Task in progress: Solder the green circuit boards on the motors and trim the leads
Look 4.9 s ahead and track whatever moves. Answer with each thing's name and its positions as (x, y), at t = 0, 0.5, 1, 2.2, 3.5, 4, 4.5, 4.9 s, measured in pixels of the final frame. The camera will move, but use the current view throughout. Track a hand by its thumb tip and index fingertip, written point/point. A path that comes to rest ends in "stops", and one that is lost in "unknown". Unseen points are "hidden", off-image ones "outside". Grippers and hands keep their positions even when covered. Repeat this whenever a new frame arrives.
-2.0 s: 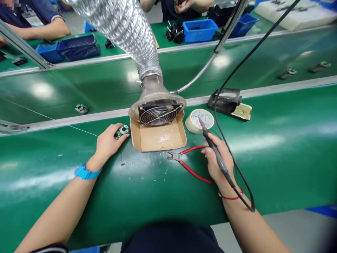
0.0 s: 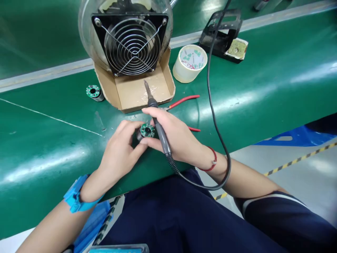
black soldering iron: (160, 130) (176, 130) (193, 140) (205, 121) (184, 121) (187, 119) (196, 90) (195, 79)
red-handled cutters: (178, 107) (178, 107) (178, 107) (178, 107) (164, 130) (164, 122) (171, 105) (168, 107)
thin solder wire: (55, 119) (71, 103) (80, 108) (81, 122) (80, 122) (74, 115) outside outside
motor with green circuit board: (147, 131) (139, 126) (139, 126) (139, 127) (137, 135) (133, 130) (50, 49) (37, 46)
left hand: (144, 140)/(145, 127) (128, 134)/(131, 122) (128, 133)/(134, 120) (139, 133)/(143, 120) (147, 138)/(141, 128) (143, 136)/(138, 125) (64, 58)/(49, 55) (61, 58)/(21, 43)
right hand: (141, 137)/(138, 111) (157, 129)/(148, 113) (167, 140)/(167, 132) (188, 116)/(186, 111) (179, 136)/(167, 126) (173, 124)/(170, 118) (178, 102)/(181, 85) (187, 86)/(179, 79)

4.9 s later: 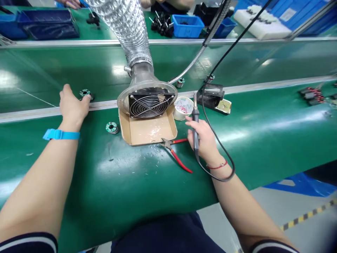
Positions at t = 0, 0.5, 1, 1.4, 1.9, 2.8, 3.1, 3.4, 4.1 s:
black soldering iron: (196, 128) (207, 141) (205, 157) (205, 177) (177, 169) (172, 173) (170, 176) (174, 176) (155, 173)
thin solder wire: (37, 98) (44, 107) (50, 128) (63, 142) (85, 166) (94, 167) (98, 168) (96, 163) (94, 146)
motor with green circuit board: (86, 95) (68, 106) (68, 106) (68, 106) (68, 106) hidden hidden hidden hidden
motor with green circuit board: (112, 128) (112, 132) (114, 146) (139, 171) (155, 184) (154, 184) (155, 186) (155, 184) (148, 169)
left hand: (96, 99)/(73, 87) (116, 137)/(116, 124) (120, 151)/(115, 138) (143, 179)/(141, 162) (151, 191)/(156, 169) (146, 192)/(151, 169) (147, 194)/(153, 171) (145, 191)/(152, 170) (138, 173)/(137, 159)
right hand: (189, 131)/(183, 126) (192, 135)/(194, 125) (191, 149)/(191, 140) (187, 169)/(187, 152) (157, 175)/(148, 152) (158, 170)/(146, 158) (155, 179)/(143, 163) (155, 177)/(148, 160) (145, 170)/(136, 157)

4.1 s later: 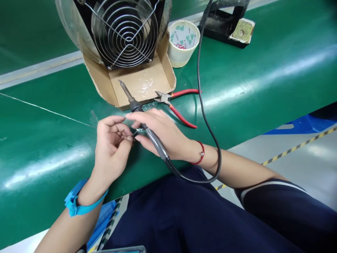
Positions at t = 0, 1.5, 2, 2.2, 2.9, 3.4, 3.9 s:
black soldering iron: (151, 135) (199, 142) (203, 135) (225, 103) (205, 93) (203, 88) (192, 102)
thin solder wire: (48, 110) (73, 124) (75, 125) (54, 116) outside outside outside
motor with green circuit board: hidden hidden hidden hidden outside (34, 35) (67, 95)
motor with green circuit board: hidden hidden hidden hidden (65, 37) (41, 30) (76, 84)
left hand: (132, 138)/(124, 122) (140, 135)/(144, 120) (140, 136)/(143, 120) (122, 129)/(119, 113) (33, 51)/(8, 43) (55, 36)/(40, 27) (89, 102)/(66, 86)
right hand: (138, 134)/(122, 121) (170, 140)/(166, 133) (178, 127)/(174, 124) (180, 109)/(179, 101) (188, 94)/(192, 68) (189, 87)/(189, 61) (170, 124)/(178, 85)

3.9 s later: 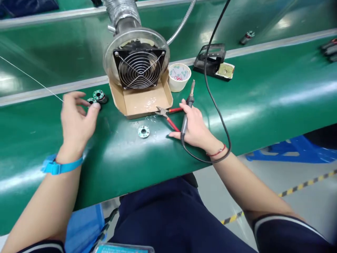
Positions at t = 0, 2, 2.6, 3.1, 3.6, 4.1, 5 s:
black soldering iron: (186, 117) hidden (190, 149) (207, 150) (190, 107) (195, 108) (185, 134)
thin solder wire: (32, 79) (78, 111) (83, 114) (81, 112) (27, 62) (37, 78) (63, 119)
motor with green circuit board: (144, 131) (135, 132) (136, 134) (134, 133) (72, 60) (63, 72) (63, 72)
motor with green circuit board: (93, 103) (94, 105) (94, 105) (94, 105) (94, 105) (94, 105) (140, 139)
left hand: (107, 110)/(93, 98) (143, 137)/(135, 127) (139, 138)/(136, 128) (143, 137)/(135, 127) (88, 72)/(74, 66) unknown

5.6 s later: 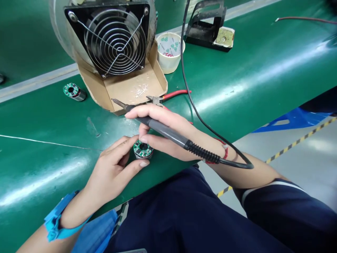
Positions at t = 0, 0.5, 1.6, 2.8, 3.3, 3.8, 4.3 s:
black soldering iron: (167, 132) (149, 135) (190, 147) (187, 138) (192, 87) (188, 106) (181, 118)
red-handled cutters: (166, 99) (166, 99) (166, 99) (166, 99) (166, 99) (172, 115) (161, 131)
thin solder wire: (47, 142) (37, 129) (45, 129) (64, 128) stops
motor with green circuit board: (143, 150) (137, 133) (136, 129) (136, 130) (135, 130) (133, 133) (132, 135)
left hand: (148, 158)/(150, 135) (135, 142)/(131, 126) (118, 137)/(122, 139) (134, 137)/(137, 122) (136, 137)/(134, 117) (138, 138)/(134, 126) (138, 139)/(133, 128)
right hand: (140, 138)/(126, 120) (133, 140)/(126, 118) (162, 145)/(160, 137) (164, 137)/(163, 134) (179, 91)/(174, 73) (175, 117)/(169, 109) (172, 130)/(165, 122)

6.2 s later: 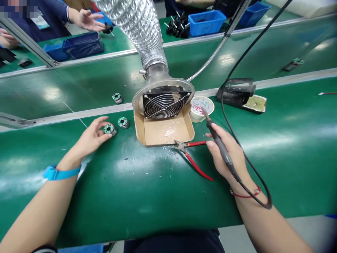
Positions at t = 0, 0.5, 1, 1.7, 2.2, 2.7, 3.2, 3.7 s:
black soldering iron: (221, 148) (233, 181) (192, 183) (181, 185) (166, 168) (210, 204) (210, 209) (209, 208)
thin solder wire: (75, 115) (79, 129) (101, 162) (104, 163) (98, 152) (113, 135) (115, 144) (114, 149)
motor with green circuit board: (110, 130) (135, 160) (161, 187) (161, 187) (158, 167) stops
left hand: (112, 131)/(108, 116) (138, 167)/(137, 152) (164, 197)/(169, 177) (164, 197)/(167, 173) (150, 172)/(151, 157) (147, 169)/(151, 170) (149, 169)/(153, 172) (154, 172)/(162, 162)
right hand: (206, 141)/(208, 124) (208, 164)/(211, 150) (167, 183)/(161, 161) (163, 179)/(155, 167) (160, 171)/(152, 156) (187, 191)/(188, 182) (186, 194)/(186, 187) (185, 193)/(185, 186)

